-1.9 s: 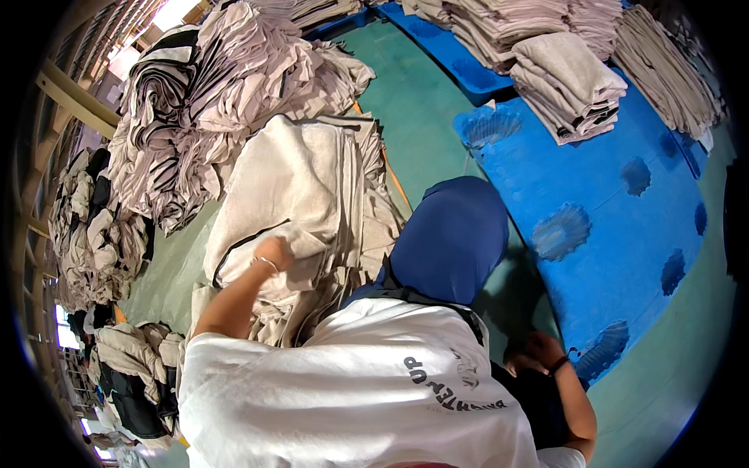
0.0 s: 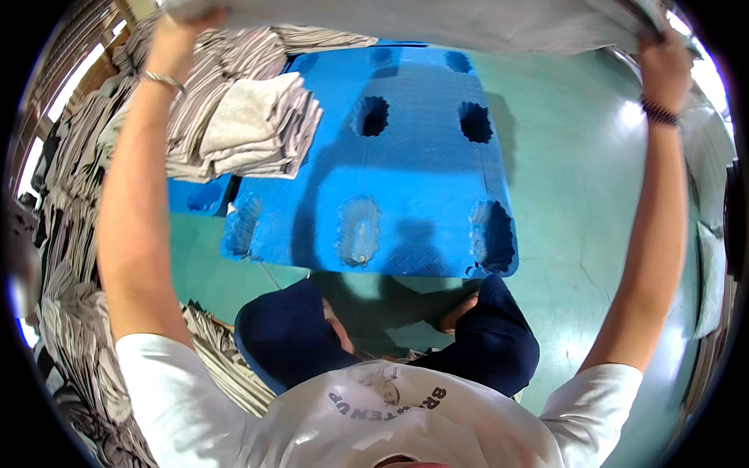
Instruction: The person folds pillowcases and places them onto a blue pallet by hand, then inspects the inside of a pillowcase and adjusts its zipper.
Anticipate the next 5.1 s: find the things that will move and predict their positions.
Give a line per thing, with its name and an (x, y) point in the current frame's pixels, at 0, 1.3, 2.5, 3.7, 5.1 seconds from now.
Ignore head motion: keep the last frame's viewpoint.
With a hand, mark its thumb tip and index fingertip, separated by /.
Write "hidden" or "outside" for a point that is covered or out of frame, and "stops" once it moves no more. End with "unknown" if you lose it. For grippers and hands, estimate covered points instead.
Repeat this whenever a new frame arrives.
beige pillowcase with black zipper: (421, 21) (371, 201) (383, 204) stops
left hand: (220, 18)/(214, 2) (245, 237)/(235, 232) (440, 272)/(441, 247) (393, 251)/(402, 242) (446, 254)/(447, 252)
right hand: (618, 54)/(627, 36) (452, 284)/(453, 276) (444, 272)/(447, 257) (456, 259)/(464, 247) (450, 261)/(453, 257)

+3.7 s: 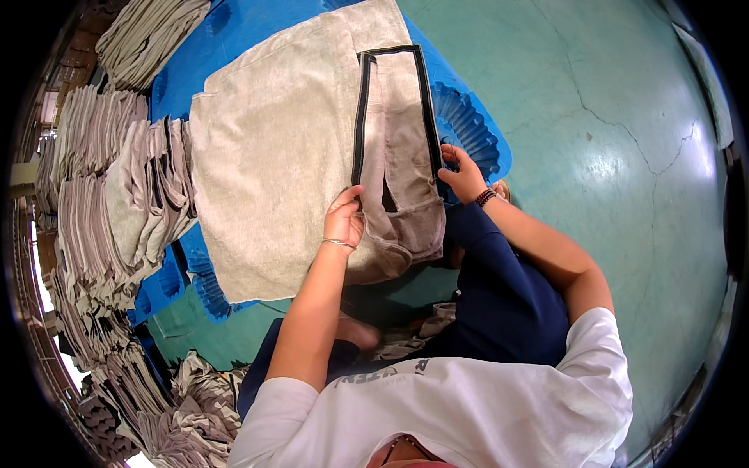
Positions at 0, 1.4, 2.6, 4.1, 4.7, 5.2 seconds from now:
beige pillowcase with black zipper: (310, 158) (314, 156) (314, 157) (290, 160) (288, 160) (316, 171)
small dark thread snips: hidden hidden (422, 165) (509, 128) (502, 125) (486, 119)
left hand: (357, 205)/(362, 188) (423, 172)/(423, 167) (416, 177)/(414, 175) (351, 211)/(345, 186) (344, 221)/(351, 186) (353, 280)/(375, 257)
right hand: (439, 172)/(442, 148) (432, 179)/(434, 172) (414, 170)/(414, 162) (504, 125)/(506, 117) (493, 125)/(493, 113) (466, 116)/(470, 102)

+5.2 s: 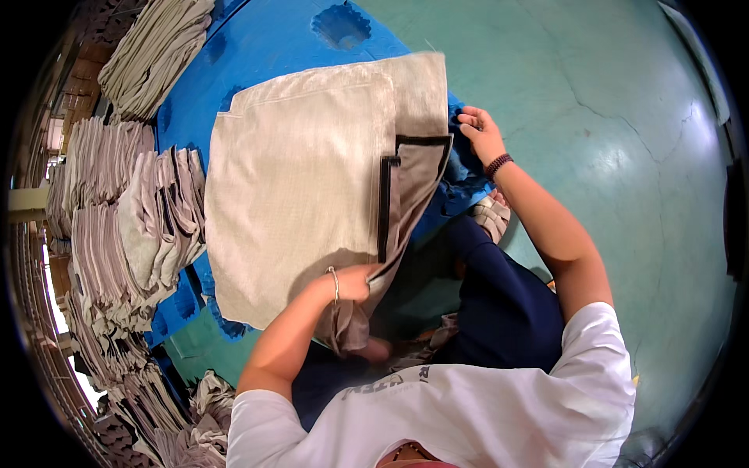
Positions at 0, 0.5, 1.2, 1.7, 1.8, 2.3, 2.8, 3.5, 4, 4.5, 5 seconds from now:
beige pillowcase with black zipper: (318, 193) (329, 205) (322, 212) (323, 209) stops
small dark thread snips: (480, 128) (461, 124) (454, 169) (439, 153) (440, 151) (448, 145) (451, 145) (454, 146) (454, 146) (467, 137) (456, 145)
left hand: (360, 296)/(381, 272) (364, 331)/(373, 319) (403, 180)/(401, 163) (405, 161)/(419, 143) (404, 158)/(420, 142) (412, 149)/(426, 134) (413, 149)/(431, 135) stops
right hand: (460, 127)/(463, 112) (444, 129)/(445, 121) (441, 165)/(429, 164) (438, 167)/(436, 147) (441, 166)/(437, 146) (450, 159)/(447, 139) (458, 159)/(450, 141) (460, 161)/(451, 142) (460, 158)/(453, 143) (471, 152)/(465, 135) (464, 159)/(453, 142)

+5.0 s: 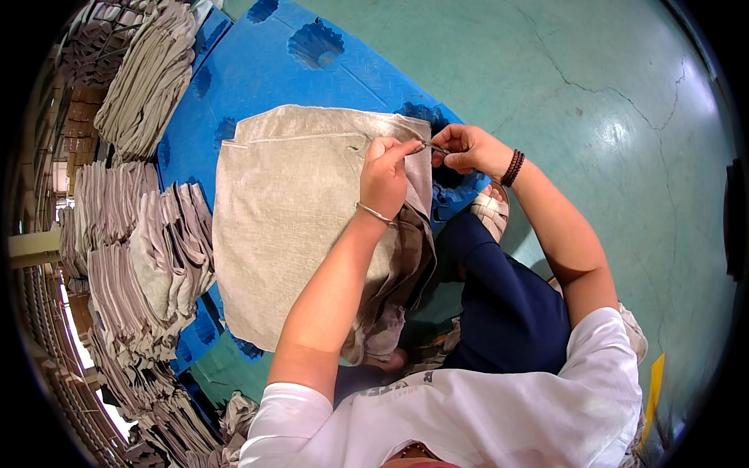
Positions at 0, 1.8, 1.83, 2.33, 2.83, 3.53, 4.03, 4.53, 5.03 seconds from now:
small dark thread snips: (439, 149) (438, 148) (438, 148) (445, 134) (435, 142) (437, 142) (438, 140) (463, 137) (462, 148)
right hand: (449, 162)/(436, 146) (451, 160)/(438, 147) (450, 160)/(438, 148) (453, 149)/(446, 133) (432, 156)/(430, 137) (438, 154)/(436, 140) (436, 153)/(434, 135) (451, 125)/(454, 114) (455, 163)/(448, 158)

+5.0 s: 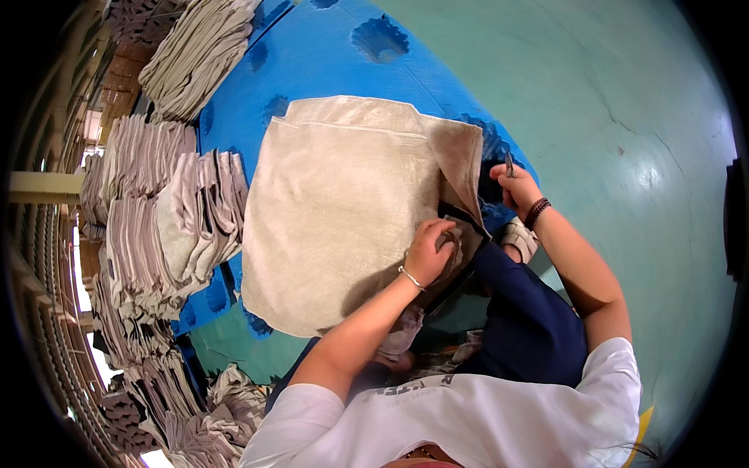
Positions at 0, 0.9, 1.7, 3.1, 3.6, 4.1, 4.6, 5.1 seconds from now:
beige pillowcase with black zipper: (351, 216) (357, 222) (354, 217) (355, 219) (349, 218) (329, 230) (321, 224) (350, 223)
small dark thread snips: (509, 166) (507, 186) hidden (484, 170) hidden hidden hidden hidden
left hand: (449, 244)/(451, 225) (324, 247)/(331, 235) (332, 259)/(344, 241) (314, 245)/(298, 243) (408, 234)/(411, 218) (372, 225)/(398, 213) (371, 227)/(394, 216) (359, 246)/(338, 236)
right hand: (500, 180)/(494, 173) (490, 190)/(491, 184) (431, 285)/(416, 274) (472, 172)/(465, 174) (455, 175)/(446, 158) (438, 259)/(425, 253) (475, 170)/(471, 150) (461, 269)/(459, 267)

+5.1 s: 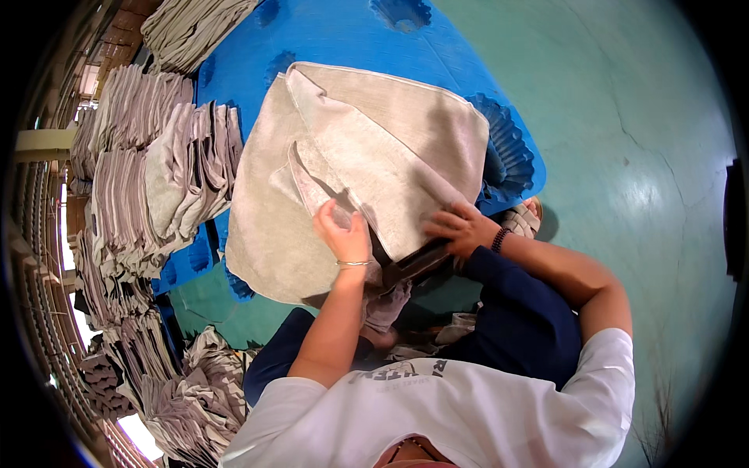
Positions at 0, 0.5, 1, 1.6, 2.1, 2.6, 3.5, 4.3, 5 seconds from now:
beige pillowcase with black zipper: (351, 187) (373, 188) (358, 180) (178, 408) (238, 357) (287, 266) (306, 231) (268, 273) (235, 306)
small dark thread snips: hidden hidden hidden (519, 192) hidden hidden hidden hidden (424, 224)
left hand: (353, 214)/(332, 201) (342, 206)/(330, 189) (464, 268)/(474, 252) unknown
right hand: (455, 249)/(453, 247) (501, 168)/(499, 153) (483, 193)/(477, 188) (504, 194)/(498, 191) (468, 256)/(463, 254) (444, 238)/(454, 229) (424, 51)/(427, 48) (419, 197)/(425, 196) (399, 230)/(400, 225)

